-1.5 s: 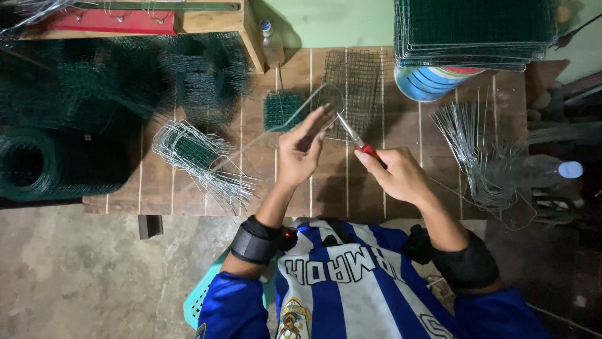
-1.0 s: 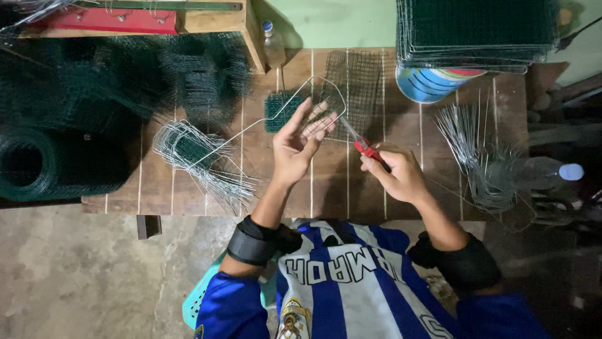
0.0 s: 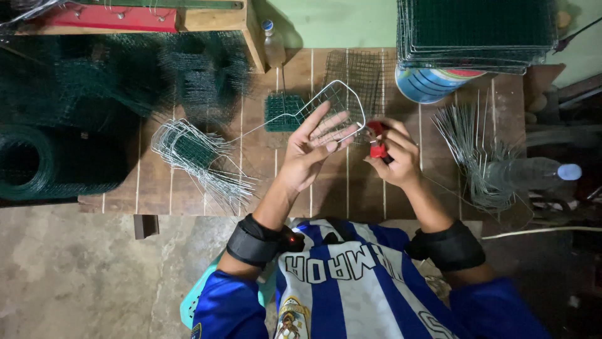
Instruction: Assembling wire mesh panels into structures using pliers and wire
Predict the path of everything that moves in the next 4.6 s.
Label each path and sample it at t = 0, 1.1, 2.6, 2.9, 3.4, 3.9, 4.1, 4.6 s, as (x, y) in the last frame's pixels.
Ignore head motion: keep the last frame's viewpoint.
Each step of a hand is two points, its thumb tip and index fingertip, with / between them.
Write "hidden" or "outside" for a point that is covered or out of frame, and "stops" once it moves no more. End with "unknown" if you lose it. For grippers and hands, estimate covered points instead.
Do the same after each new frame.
red-handled needle-nose pliers: (375, 140) (378, 142) (414, 112) (387, 112) (390, 116) (373, 131) (378, 117) (372, 121)
bent wire frame with mesh piece: (333, 107) (340, 107) (350, 117) (354, 140) (357, 140) (347, 156) (347, 162) (347, 165)
left hand: (332, 146)/(327, 102) (341, 139)/(332, 102) (335, 151)/(357, 128) (340, 165)/(360, 152) (341, 134)/(335, 113) (345, 131)/(334, 131) (355, 149)/(346, 141) (359, 154)/(345, 123)
right hand: (361, 156)/(371, 141) (361, 153)/(375, 142) (402, 123)/(394, 122) (377, 126)/(378, 122) (377, 128)/(380, 127) (365, 145)/(367, 145) (369, 131)/(367, 127) (358, 143)/(364, 142)

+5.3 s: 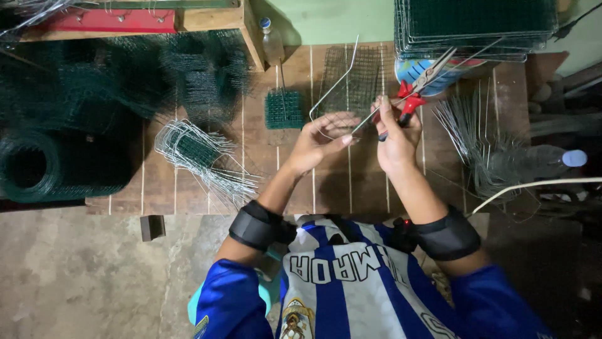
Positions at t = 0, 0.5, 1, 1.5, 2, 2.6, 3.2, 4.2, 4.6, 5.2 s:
red-handled needle-nose pliers: (411, 93) (405, 98) (402, 100) (375, 111) (360, 129) (360, 128) (361, 129) (368, 127) stops
bent wire frame with mesh piece: (346, 102) (341, 96) (334, 88) (304, 82) (300, 81) (296, 80) (299, 81) (307, 81) (312, 85) (327, 90)
left hand: (348, 138)/(352, 115) (350, 118)/(340, 95) (349, 115)/(348, 102) (324, 103)/(315, 85) (320, 100)/(309, 79) (316, 99)/(304, 79) (318, 101)/(306, 80) (317, 109)/(310, 82) (321, 116)/(316, 85) (328, 120)/(328, 90)
right hand: (387, 103)/(389, 99) (381, 107)/(383, 104) (379, 106)/(378, 99) (374, 115)/(364, 117) (356, 145)/(354, 144) (356, 141)/(357, 145) (357, 142)/(361, 150) (358, 144)/(364, 135) (359, 150)/(370, 133) (354, 147)/(371, 131)

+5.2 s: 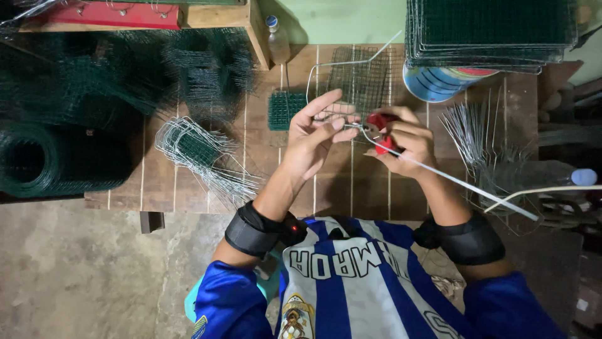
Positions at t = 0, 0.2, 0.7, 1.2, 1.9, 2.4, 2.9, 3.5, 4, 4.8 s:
red-handled needle-nose pliers: (380, 133) (383, 132) (382, 136) (382, 146) (387, 148) (401, 133) (403, 131) (408, 121) (383, 131) (390, 135)
bent wire frame with mesh piece: (339, 92) (340, 95) (348, 99) (333, 101) (339, 102) (351, 92) (345, 100) (349, 82) (327, 80) (339, 85)
left hand: (338, 123)/(339, 92) (340, 126)/(342, 95) (340, 129)/(345, 99) (342, 130)/(338, 103) (351, 128)/(349, 106) (341, 121)/(348, 105) (339, 128)/(343, 111) (344, 114)/(341, 95) (328, 107)/(326, 88) (336, 112)/(335, 94)
right hand: (363, 150)/(380, 135) (365, 146)/(386, 137) (363, 146)/(383, 134) (362, 154)/(377, 144) (376, 164)/(386, 159) (390, 145)/(401, 146) (393, 142)/(398, 139) (381, 143)/(381, 133) (380, 145)/(377, 143) (381, 156)/(395, 144)

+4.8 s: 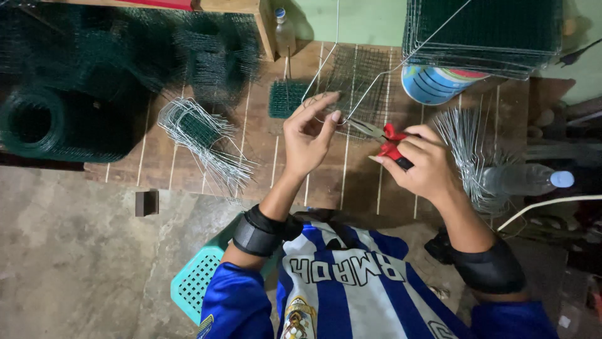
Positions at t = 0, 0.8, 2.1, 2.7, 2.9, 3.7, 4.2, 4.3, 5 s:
bent wire frame with mesh piece: (342, 87) (359, 92) (381, 104) (369, 91) (371, 88) (362, 91) (359, 91) stops
left hand: (337, 114)/(338, 95) (343, 121)/(353, 99) (360, 133)/(370, 109) (357, 123)/(361, 99) (360, 121)/(363, 99) (357, 126)/(354, 99) (357, 131)/(352, 101) (356, 132)/(350, 100) (357, 127)/(352, 96)
right hand: (378, 160)/(392, 149) (382, 161)/(390, 161) (375, 164)/(394, 144) (373, 163)/(390, 141) (377, 160)/(391, 144) (373, 162)/(390, 156) (371, 166)/(380, 153) (370, 167)/(379, 152) (372, 160)/(375, 154)

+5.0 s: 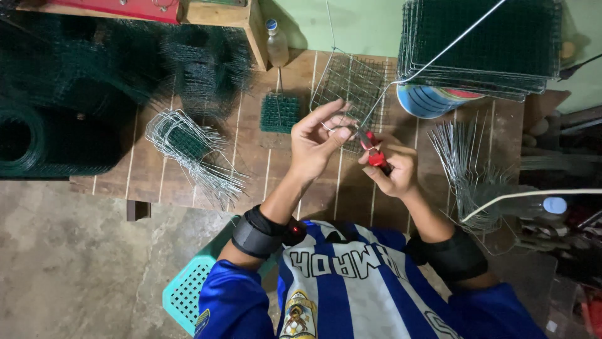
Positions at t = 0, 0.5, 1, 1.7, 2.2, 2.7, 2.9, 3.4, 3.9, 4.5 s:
red-handled needle-nose pliers: (372, 149) (373, 147) (374, 145) (410, 100) (407, 90) (406, 97) (406, 102) (403, 102) (401, 102) (368, 134)
bent wire frame with mesh piece: (346, 94) (346, 94) (347, 89) (344, 74) (349, 85) (345, 98) (342, 94) (350, 101) (359, 108) (320, 89)
left hand: (347, 132)/(342, 102) (350, 129)/(343, 103) (351, 124)/(344, 100) (345, 110)/(337, 81) (344, 115)/(316, 67) (353, 126)/(346, 97) (351, 119)/(344, 93) (361, 128)/(354, 97) (365, 133)/(359, 105) (332, 106)/(327, 88)
right hand: (362, 165)/(365, 159) (367, 164)/(371, 157) (367, 160)/(372, 156) (385, 118)/(385, 116) (379, 101)/(392, 117) (375, 108)/(391, 123) (377, 116)/(392, 127) (375, 123)/(388, 107) (376, 121)/(392, 126) (362, 147)/(367, 145)

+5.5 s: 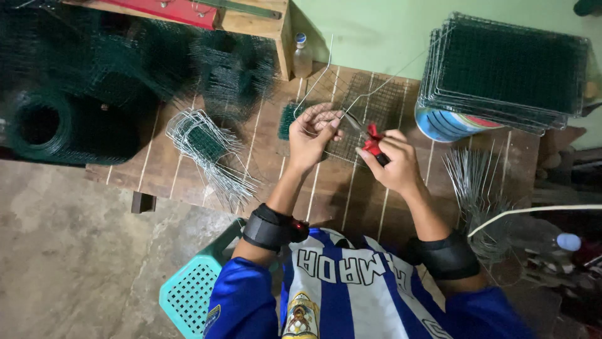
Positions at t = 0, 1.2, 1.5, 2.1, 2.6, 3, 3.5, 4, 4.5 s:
red-handled needle-nose pliers: (371, 139) (380, 159) (384, 162) (386, 164) (386, 169) (383, 169) (377, 172) stops
bent wire frame with mesh piece: (329, 97) (334, 116) (340, 123) (352, 134) (351, 137) (351, 141) (352, 146) (347, 142) (334, 122)
left hand: (334, 122)/(331, 106) (341, 139)/(340, 122) (346, 146)/(346, 127) (350, 161)/(358, 135) (357, 159)/(357, 137) (359, 155)/(358, 140) (355, 152)/(354, 139) (351, 154)/(349, 132) (340, 145)/(336, 122)
right hand: (360, 152)/(369, 149) (368, 174)/(377, 167) (370, 176)/(380, 169) (371, 172)/(390, 167) (370, 174)/(383, 170) (369, 177)/(377, 171) (366, 182)/(379, 185) (369, 181)/(375, 182) (366, 183)/(375, 179)

